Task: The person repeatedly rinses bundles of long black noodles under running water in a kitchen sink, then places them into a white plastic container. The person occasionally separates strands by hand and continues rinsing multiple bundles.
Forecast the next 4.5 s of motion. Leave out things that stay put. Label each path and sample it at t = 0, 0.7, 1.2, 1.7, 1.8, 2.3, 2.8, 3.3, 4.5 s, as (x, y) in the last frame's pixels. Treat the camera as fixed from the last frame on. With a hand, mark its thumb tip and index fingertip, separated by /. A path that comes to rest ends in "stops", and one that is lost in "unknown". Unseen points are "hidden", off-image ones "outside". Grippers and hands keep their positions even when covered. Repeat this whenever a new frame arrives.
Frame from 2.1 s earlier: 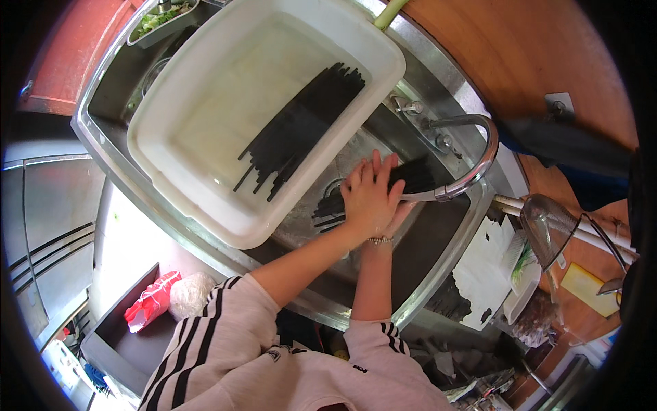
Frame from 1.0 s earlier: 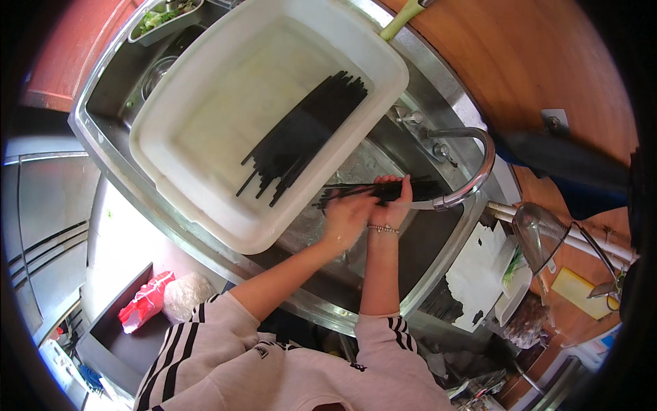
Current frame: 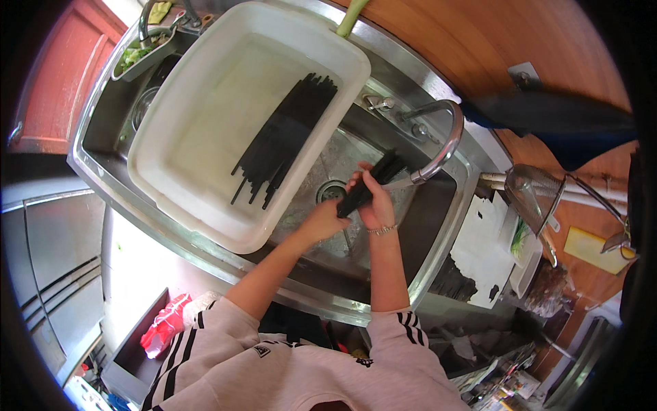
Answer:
bundle of long black sticks: (369, 184) (373, 189) (359, 194) (349, 192) (349, 197) (365, 195) (356, 183) (349, 191) (341, 184)
left hand: (351, 220)/(343, 211) (359, 220)/(357, 213) (342, 227)/(340, 215) (334, 227)/(334, 220) (335, 224)/(333, 224) (369, 181)/(357, 162) (366, 175)/(352, 161) (359, 188)/(345, 169) (367, 178)/(358, 163)
right hand: (372, 167)/(363, 172) (392, 182)/(377, 154) (376, 194)/(361, 156) (365, 179)/(352, 155) (362, 179)/(353, 158) (386, 188)/(369, 171) (391, 188)/(365, 166) (373, 192)/(357, 175) (381, 188)/(362, 167)

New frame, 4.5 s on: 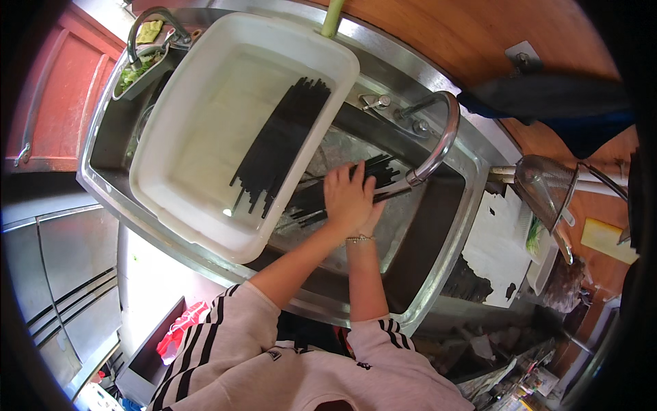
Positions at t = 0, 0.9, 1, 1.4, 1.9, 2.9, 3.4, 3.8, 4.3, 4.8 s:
bundle of long black sticks: (344, 188) (356, 178) (356, 172) (367, 183) (386, 207) (400, 240) (392, 229) (369, 203) (366, 178) (356, 196)
single long black stick: hidden (309, 187) (309, 187) (303, 178) (310, 174) (352, 197) (365, 192) hidden hidden hidden
left hand: (369, 180)/(360, 165) (317, 183)/(317, 174) (316, 186)/(316, 179) (306, 178)/(305, 172) (316, 173)/(313, 169) (365, 193)/(356, 204) (374, 191)/(375, 197) (350, 205)/(347, 189) (333, 188)/(344, 189) (355, 180)/(344, 171)
right hand: (386, 189)/(365, 169) (343, 157)/(348, 165) (343, 154)/(347, 162) (349, 167)/(353, 173) (377, 183)/(376, 189) (403, 219)/(405, 223) (396, 209)/(395, 208) (365, 189)/(362, 188) (359, 170)/(365, 170) (374, 188)/(357, 172)

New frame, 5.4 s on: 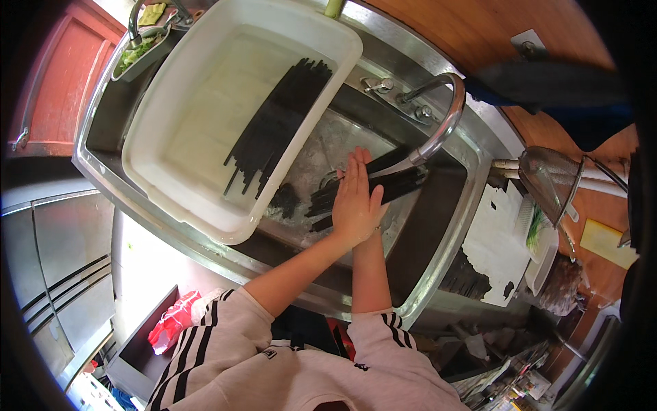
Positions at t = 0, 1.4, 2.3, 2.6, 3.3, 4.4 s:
bundle of long black sticks: (364, 189) (347, 180) (359, 178) (367, 172) (339, 193) (386, 142)
left hand: (375, 175)/(356, 151) (365, 171)/(359, 168) (364, 162)/(357, 142) (366, 159)/(361, 137) (345, 173)/(331, 154) (349, 153)/(350, 158)
right hand: (393, 181)/(371, 159) (387, 170)/(368, 158) (384, 166)/(363, 145) (387, 162)/(363, 142) (371, 186)/(347, 176) (375, 127)/(376, 135)

